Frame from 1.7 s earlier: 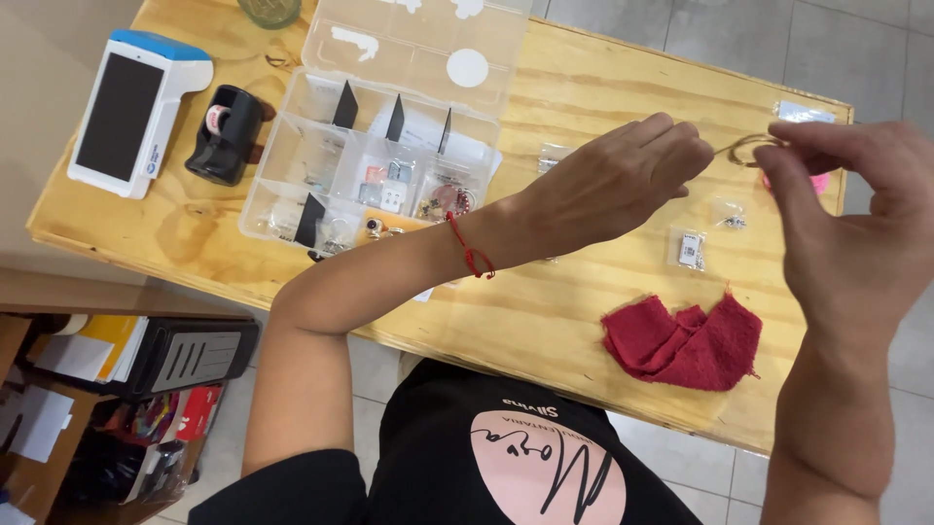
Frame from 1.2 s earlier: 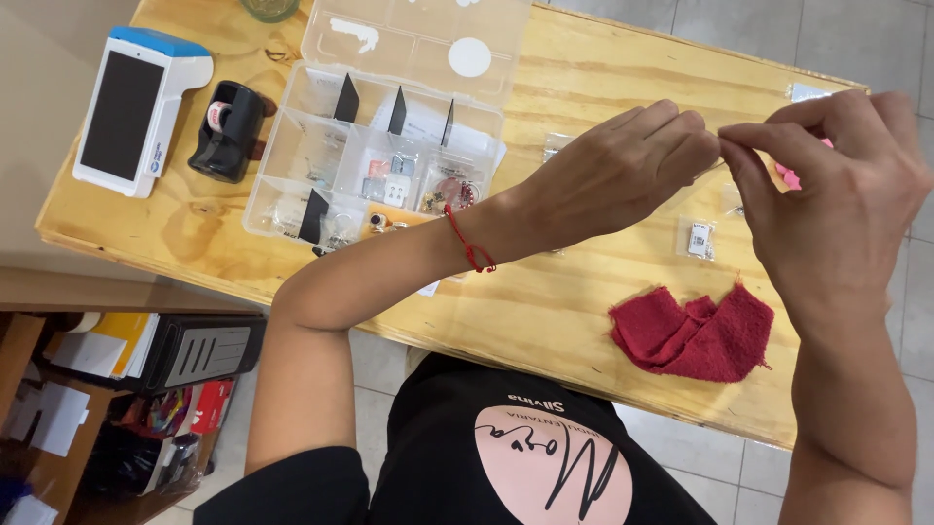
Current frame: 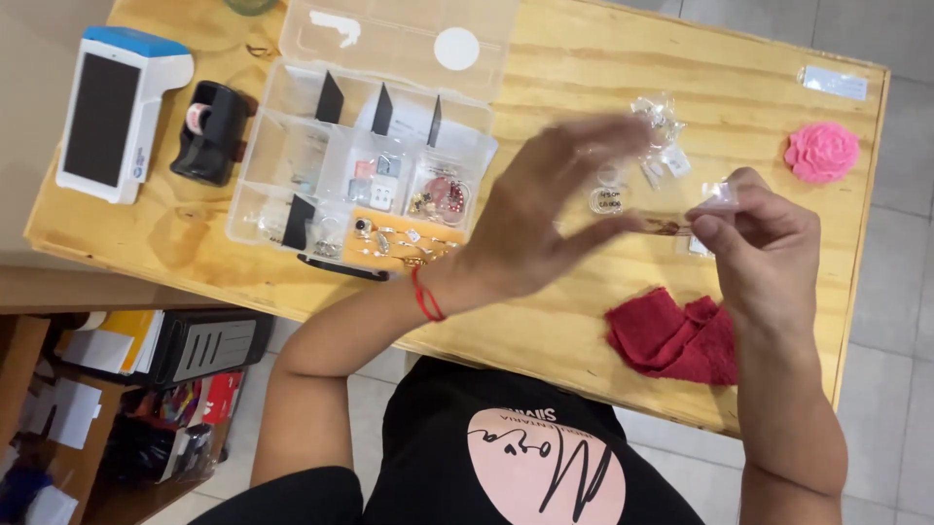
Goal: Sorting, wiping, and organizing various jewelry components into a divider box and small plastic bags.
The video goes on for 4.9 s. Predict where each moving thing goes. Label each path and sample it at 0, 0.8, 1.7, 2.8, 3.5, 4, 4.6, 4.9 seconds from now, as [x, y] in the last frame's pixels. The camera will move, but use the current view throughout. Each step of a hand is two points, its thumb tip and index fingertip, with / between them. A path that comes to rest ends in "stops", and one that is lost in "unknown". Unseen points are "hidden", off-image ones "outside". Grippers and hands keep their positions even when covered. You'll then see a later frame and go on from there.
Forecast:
gold hoop earrings: [660, 225] hidden [627, 249] [369, 82] [329, 65] [326, 91] stops
small clear plastic bag: [683, 209] [630, 261] [633, 248] [381, 78] [338, 65] [348, 95] stops
left hand: [637, 209]/[641, 132] [625, 253]/[622, 254] [612, 254]/[605, 247] [246, 179]/[246, 154] [189, 137]/[194, 128] [202, 161]/[211, 157] [369, 107]/[378, 63] [340, 70]/[368, 59]
right hand: [689, 219]/[698, 208] [636, 271]/[635, 265] [646, 251]/[647, 248] [425, 65]/[427, 76] [375, 64]/[375, 72] [372, 89]/[372, 79] [593, 171]/[593, 170] [554, 231]/[557, 216]

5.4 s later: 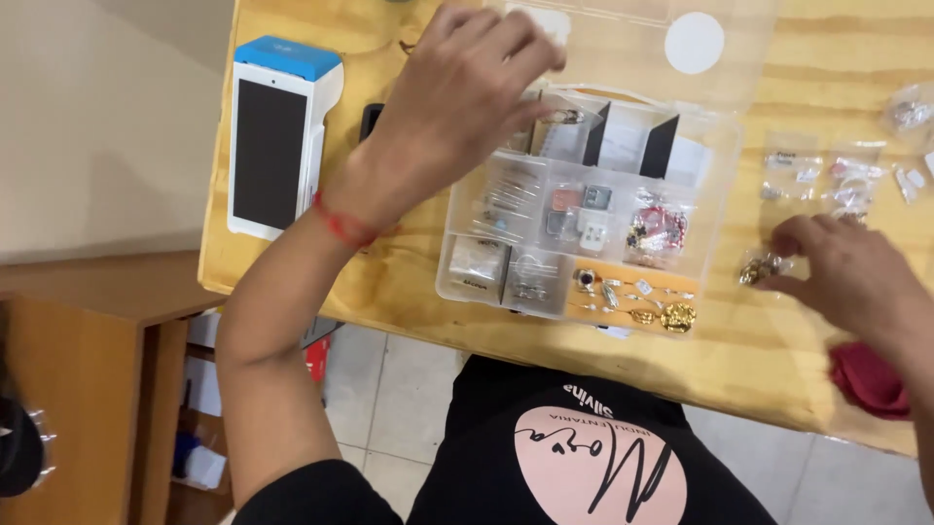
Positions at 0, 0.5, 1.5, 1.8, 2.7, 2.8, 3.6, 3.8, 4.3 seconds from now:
small bag of gold jewelry: [759, 268] [645, 121] [586, 98] [586, 98] [586, 98] hidden hidden hidden hidden
small bag of silver rings: [854, 194] [854, 194] [854, 194] [880, 176] [645, 107] [591, 108] [584, 130] stops
left hand: [550, 120]/[547, 74] [456, 213]/[441, 187] [532, 227]/[519, 210] [603, 249]/[590, 230] [603, 263]/[600, 237] [598, 265]/[597, 242] [603, 262]/[595, 236] [606, 255]/[601, 237] [613, 257]/[608, 242]
right hand: [760, 283]/[784, 253] [655, 127]/[668, 106] outside [889, 183]/[897, 148] [664, 99]/[680, 82] [598, 113]/[613, 99] [713, 74]/[759, 52] [899, 116]/[912, 113] [882, 219]/[896, 199]

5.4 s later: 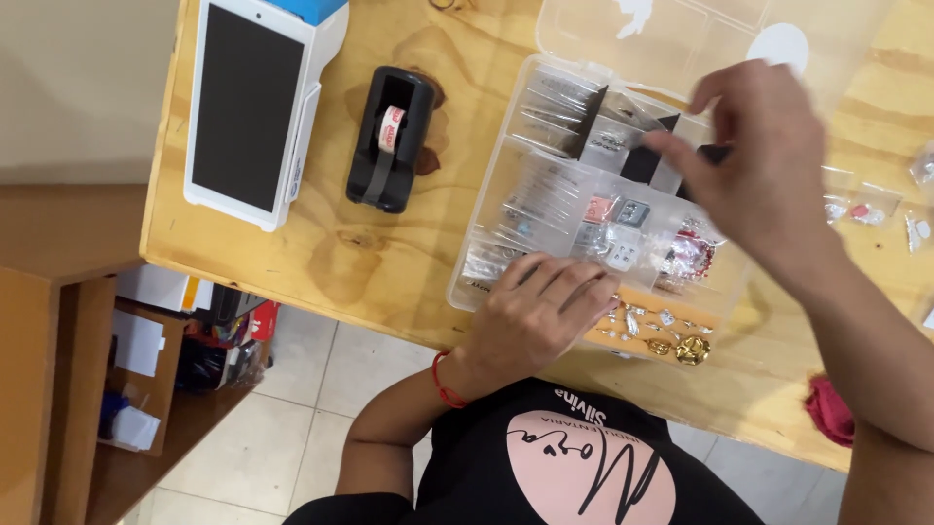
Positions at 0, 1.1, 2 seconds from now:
labeled bag of hoop earrings: [613, 139] [672, 103] [679, 79]
left hand: [610, 293]/[616, 274] [608, 77]/[611, 108] [634, 78]/[632, 104]
right hand: [646, 136]/[699, 111] [718, 100]/[747, 113] [715, 87]/[743, 97]

